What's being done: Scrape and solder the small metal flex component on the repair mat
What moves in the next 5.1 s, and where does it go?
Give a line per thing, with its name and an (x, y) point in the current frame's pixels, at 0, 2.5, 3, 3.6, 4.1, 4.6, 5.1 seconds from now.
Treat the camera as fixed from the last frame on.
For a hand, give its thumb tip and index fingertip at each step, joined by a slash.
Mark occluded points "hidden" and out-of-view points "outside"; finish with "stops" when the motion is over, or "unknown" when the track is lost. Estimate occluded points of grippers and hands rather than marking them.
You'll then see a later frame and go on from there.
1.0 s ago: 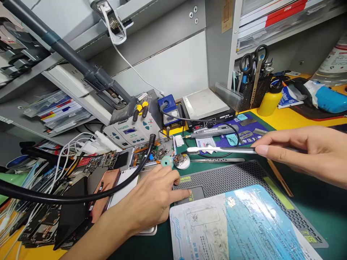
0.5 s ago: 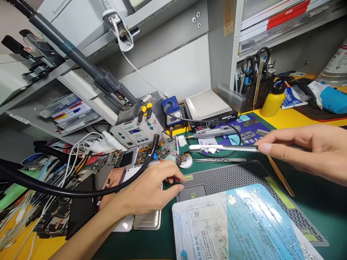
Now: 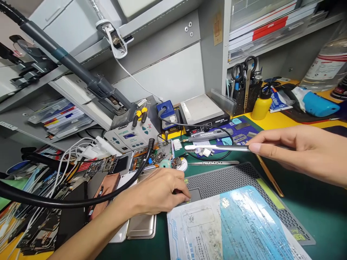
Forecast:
white cleaning brush: (233, 148) (246, 133) (303, 145) (273, 147) stops
metal tweezers: (214, 162) (214, 162) (214, 162) (214, 162) (204, 164) (238, 152) (236, 159)
right hand: (247, 147)/(248, 156) (254, 138)/(260, 142) (342, 157)/(340, 162) (275, 168)/(277, 172) (210, 170)/(216, 165) (230, 156)/(233, 159) (217, 173)/(222, 173)

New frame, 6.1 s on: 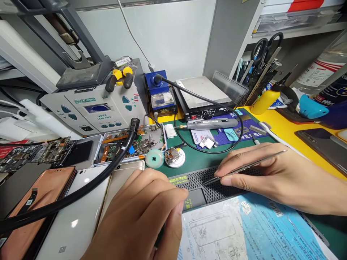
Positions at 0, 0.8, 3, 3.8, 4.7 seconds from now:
metal tweezers: (245, 167) (238, 163) (300, 106) (292, 107) (291, 106)
left hand: (173, 201)/(189, 205) (191, 200)/(201, 202) (166, 183)/(167, 187) (167, 179)/(171, 192) (161, 177)/(164, 189)
right hand: (220, 182)/(215, 183) (230, 176)/(219, 172) (285, 105)/(277, 119) (272, 109)/(256, 120) (277, 113)/(253, 120)

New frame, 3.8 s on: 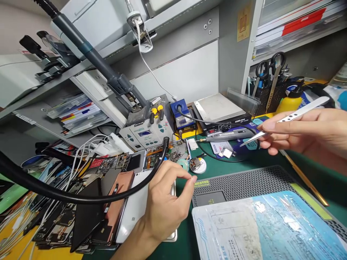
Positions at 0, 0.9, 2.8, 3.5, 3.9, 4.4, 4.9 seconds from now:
metal tweezers: (285, 120) (284, 120) (273, 136) (198, 177) (197, 174) stops
left hand: (189, 176)/(192, 183) (186, 175)/(188, 181) outside outside outside outside outside
right hand: (261, 125)/(258, 132) (263, 128)/(257, 132) (250, 151)/(245, 146) (189, 194)/(188, 192) (188, 194)/(188, 190) (187, 189)/(190, 187) (187, 191)/(190, 188)

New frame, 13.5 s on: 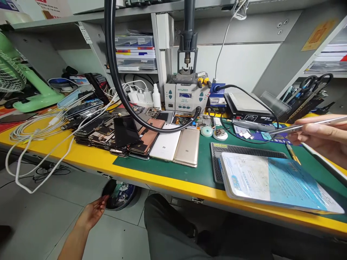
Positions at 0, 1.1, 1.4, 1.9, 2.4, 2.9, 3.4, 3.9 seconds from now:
metal tweezers: (306, 126) (330, 130) (336, 131) outside outside outside (342, 185) outside
stack of blue and white plastic packets: (274, 181) (274, 181) (274, 181) (279, 181) (173, 145) (182, 147) stops
gray honeycomb repair mat: (252, 152) (252, 152) (252, 152) (252, 152) (252, 152) (252, 152) (252, 152) (243, 166)

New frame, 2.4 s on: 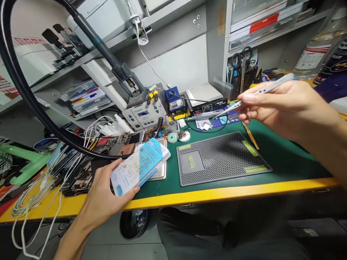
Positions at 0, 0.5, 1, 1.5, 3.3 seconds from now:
metal tweezers: (254, 95) (258, 104) (281, 147) (298, 164) (248, 258)
gray honeycomb repair mat: (220, 159) (220, 159) (220, 159) (214, 159) outside
left hand: (135, 185)/(121, 159) (143, 195)/(141, 182) (175, 179)/(175, 176) (180, 169)/(179, 178) outside
right hand: (241, 98)/(239, 100) (243, 96)/(248, 113) (266, 150)/(275, 168) (246, 155)/(270, 168) (217, 257)/(231, 257)

